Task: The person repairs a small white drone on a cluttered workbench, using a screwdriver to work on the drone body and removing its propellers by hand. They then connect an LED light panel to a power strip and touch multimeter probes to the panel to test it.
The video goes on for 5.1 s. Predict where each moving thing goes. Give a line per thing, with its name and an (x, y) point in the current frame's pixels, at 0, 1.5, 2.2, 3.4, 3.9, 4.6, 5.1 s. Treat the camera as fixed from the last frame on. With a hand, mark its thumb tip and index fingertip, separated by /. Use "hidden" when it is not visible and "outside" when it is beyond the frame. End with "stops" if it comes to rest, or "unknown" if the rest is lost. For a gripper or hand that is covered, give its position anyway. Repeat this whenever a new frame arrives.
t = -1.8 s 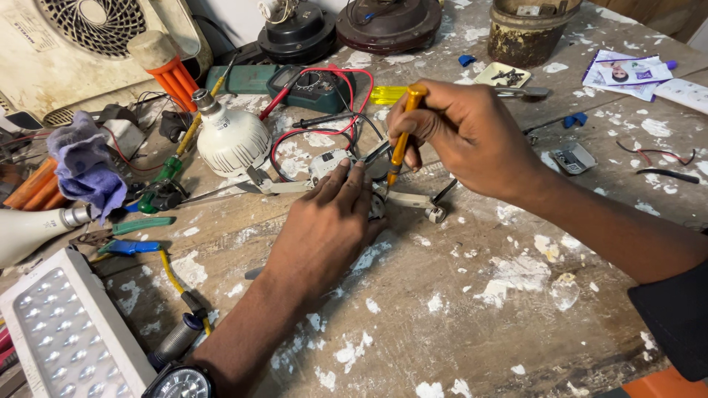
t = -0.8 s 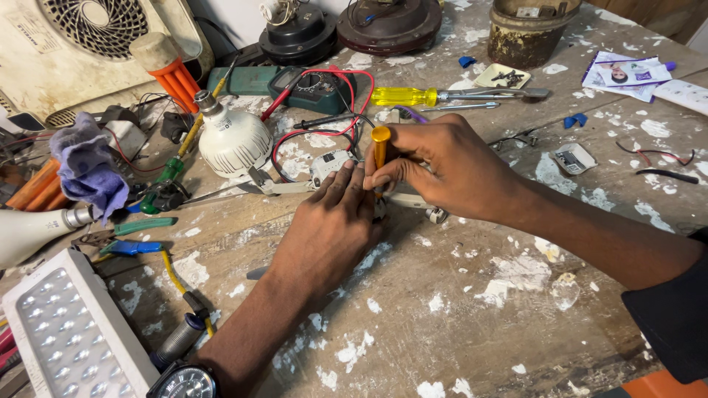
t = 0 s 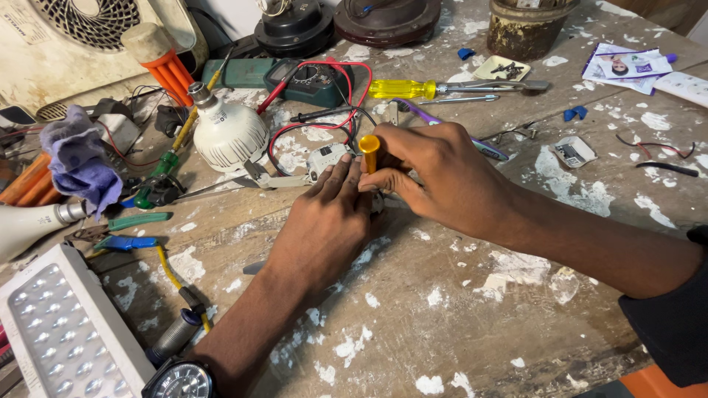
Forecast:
gold precision screwdriver: (370, 158) (377, 144) (363, 149) (384, 153) (383, 150) stops
small white drone: (341, 175) (347, 186) (353, 190) (349, 181) stops
left hand: (362, 214)/(360, 176) (391, 196)/(368, 140) (369, 149)/(373, 133) (392, 194)/(385, 171) (382, 186)/(385, 168) (382, 192)/(387, 176) (381, 187)/(379, 179)
right hand: (365, 191)/(373, 159) (365, 180)/(370, 171) (374, 183)/(368, 175) (379, 162)/(368, 115) (400, 140)/(361, 132) (391, 146)/(350, 133) (374, 159)/(356, 106)

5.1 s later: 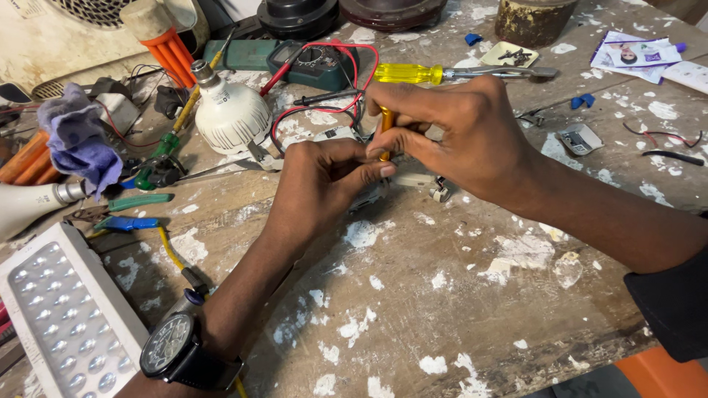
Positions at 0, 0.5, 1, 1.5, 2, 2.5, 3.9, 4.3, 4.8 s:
gold precision screwdriver: (386, 133) (383, 134) (374, 135) (385, 139) (383, 133) (314, 88) (335, 165) (344, 187) (348, 198)
small white drone: (352, 166) (352, 167) (351, 166) (352, 167) (354, 167) (351, 174) (338, 178) stops
left hand: (384, 174)/(382, 166) (382, 173)/(385, 160) (386, 172)/(393, 159) (391, 179)/(392, 157) (383, 173)/(396, 156) (326, 112)/(348, 120) (367, 208)/(316, 143) (362, 212)/(339, 162) (365, 217)/(350, 162)
right hand: (379, 143)/(362, 88) (402, 120)/(355, 106) (375, 141)/(358, 99) (386, 138)/(365, 106) (371, 149)/(362, 85) (408, 201)/(398, 167) (541, 136)/(538, 123) (569, 136)/(563, 131) (562, 150)/(555, 143)

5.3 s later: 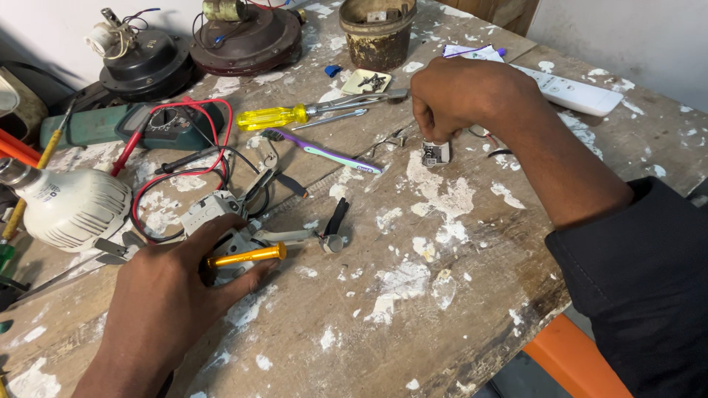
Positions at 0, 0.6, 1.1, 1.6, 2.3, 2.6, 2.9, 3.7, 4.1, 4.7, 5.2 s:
gold precision screwdriver: (241, 258) (222, 228) (205, 215) (207, 214) (222, 216) (243, 224) (235, 231) (235, 266) (264, 249) (308, 221) (303, 218)
small white drone: (227, 232) (230, 239) (228, 234) (238, 234) (230, 239) (238, 243) (233, 241) (230, 245) (234, 250) (220, 220) (222, 227)
left hand: (260, 272)/(235, 222) (244, 250)/(227, 220) (241, 251)/(212, 213) (252, 263)/(216, 209) (245, 248)/(221, 191) (248, 249)/(239, 213) (257, 259)/(238, 208) (241, 295)/(228, 235) (266, 274)/(262, 226) (301, 234)/(306, 211) (300, 235)/(304, 219)
right hand: (450, 139)/(438, 136) (375, 133)/(369, 126) (314, 270)/(290, 221) (323, 250)/(316, 226) (309, 168)/(302, 161) (435, 139)/(428, 130) (395, 188)/(386, 175) (439, 169)/(427, 129) (435, 171)/(415, 147) (429, 173)/(413, 159) (433, 174)/(417, 161)

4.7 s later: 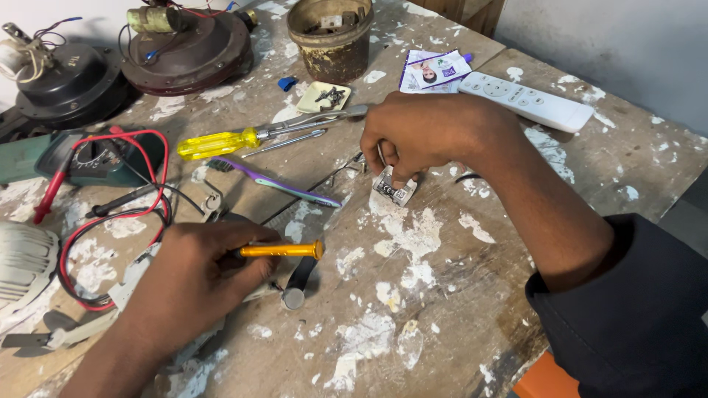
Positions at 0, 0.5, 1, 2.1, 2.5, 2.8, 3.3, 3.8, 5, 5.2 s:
gold precision screwdriver: (272, 250) (267, 246) (285, 258) (153, 251) (171, 256) (56, 216) outside (82, 228) (140, 313) (145, 317)
small white drone: (155, 282) (156, 292) (156, 292) (156, 292) (186, 286) (181, 249) (220, 119) (197, 150) (168, 291) (170, 293)
left hand: (265, 266)/(270, 239) (264, 267)/(268, 246) (274, 277)/(280, 260) (162, 278)/(150, 247) (164, 273)/(166, 255) (44, 235)/(39, 213) (16, 229)/(43, 213) (98, 245)/(141, 220) (139, 317)/(142, 299) (138, 327)/(147, 302)
right hand: (400, 187)/(382, 171) (404, 187)/(387, 174) (405, 187)/(399, 182) (306, 303)/(277, 249) (304, 271)/(273, 247) (325, 218)/(284, 200) (321, 132)/(311, 110) (317, 154)/(303, 140) (264, 299)/(239, 271) (259, 319)/(242, 282)

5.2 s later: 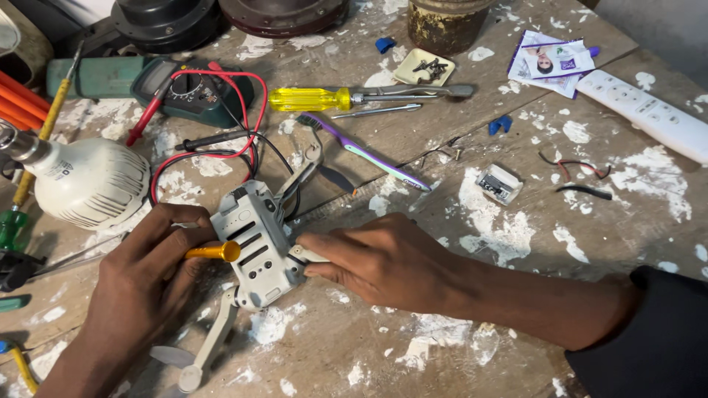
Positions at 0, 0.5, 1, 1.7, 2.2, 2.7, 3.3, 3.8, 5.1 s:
gold precision screwdriver: (208, 252) (246, 233) (290, 232) (369, 166) (375, 203) (362, 229) (389, 220) (354, 189) (380, 164)
small white drone: (254, 243) (276, 236) (281, 223) (285, 222) (292, 227) (291, 230) (292, 230) (293, 237) (306, 239)
left hand: (202, 260)/(211, 239) (230, 246)/(232, 229) (271, 259)/(261, 243) (304, 290)/(276, 252) (278, 308)/(274, 262) (275, 310)/(273, 266) (277, 310)/(273, 269) (282, 316)/(278, 278) (197, 262)/(202, 219)
right hand: (316, 278)/(306, 241) (338, 273)/(329, 235) (362, 251)/(341, 198) (367, 115)/(360, 143) (365, 216)/(372, 192) (346, 251)/(352, 217) (357, 245)/(369, 227) (359, 207)/(364, 207) (380, 169)/(363, 137)

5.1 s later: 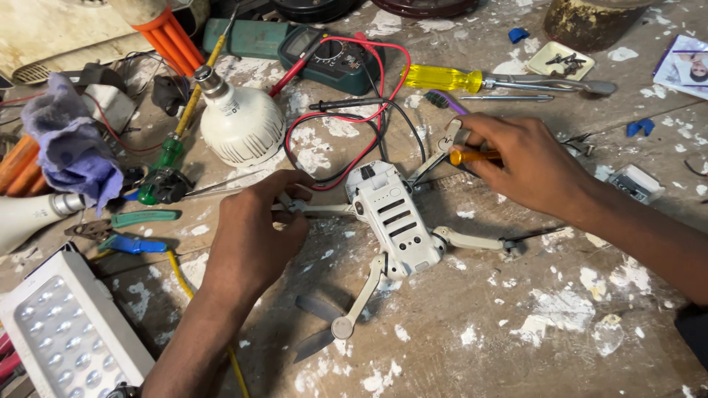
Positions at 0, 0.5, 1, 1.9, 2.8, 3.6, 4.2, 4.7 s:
gold precision screwdriver: (476, 157) (486, 132) (527, 119) (593, 109) (567, 130) (513, 143) (500, 161) (499, 156)
small white drone: (392, 217) (395, 210) (389, 182) (379, 143) (376, 137) (391, 159) (388, 181) (387, 179)
left hand: (298, 216)/(309, 178) (290, 188)/(299, 169) (276, 160)/(285, 137) (295, 172)/(276, 147) (282, 178)/(272, 170) (307, 234)/(282, 251) (298, 269)/(299, 242) (322, 270)/(314, 233)
right hand: (474, 162)/(463, 127) (482, 137)/(465, 116) (491, 103)/(489, 84) (514, 92)/(505, 48) (502, 141)/(485, 84) (494, 172)/(479, 139) (492, 187)/(470, 162) (489, 183)/(473, 158)

